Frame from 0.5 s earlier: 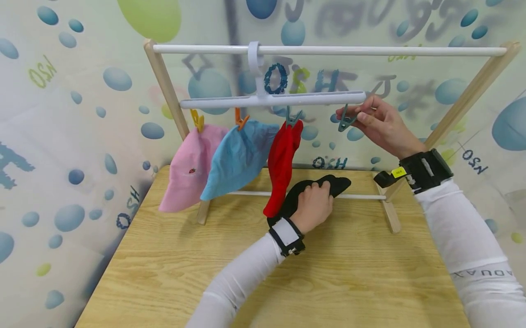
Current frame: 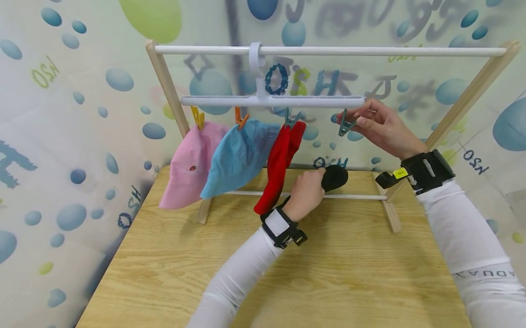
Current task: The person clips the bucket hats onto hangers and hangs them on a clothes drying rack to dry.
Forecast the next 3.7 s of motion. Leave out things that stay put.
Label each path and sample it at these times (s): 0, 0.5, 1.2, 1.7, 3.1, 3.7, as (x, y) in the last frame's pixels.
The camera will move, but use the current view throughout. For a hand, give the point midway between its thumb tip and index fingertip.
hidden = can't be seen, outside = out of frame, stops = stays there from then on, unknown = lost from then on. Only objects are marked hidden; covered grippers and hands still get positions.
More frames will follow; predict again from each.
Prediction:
black bucket hat: (331, 178) (335, 171) (340, 164) (343, 161) (344, 162) (354, 160)
white hanger with colored clips: (265, 101) (265, 102) (263, 102) (262, 100) (277, 100) (292, 100)
left hand: (318, 180) (319, 161) (323, 150) (326, 146) (332, 154) (336, 171)
right hand: (352, 117) (344, 121) (337, 123) (338, 120) (362, 110) (375, 111)

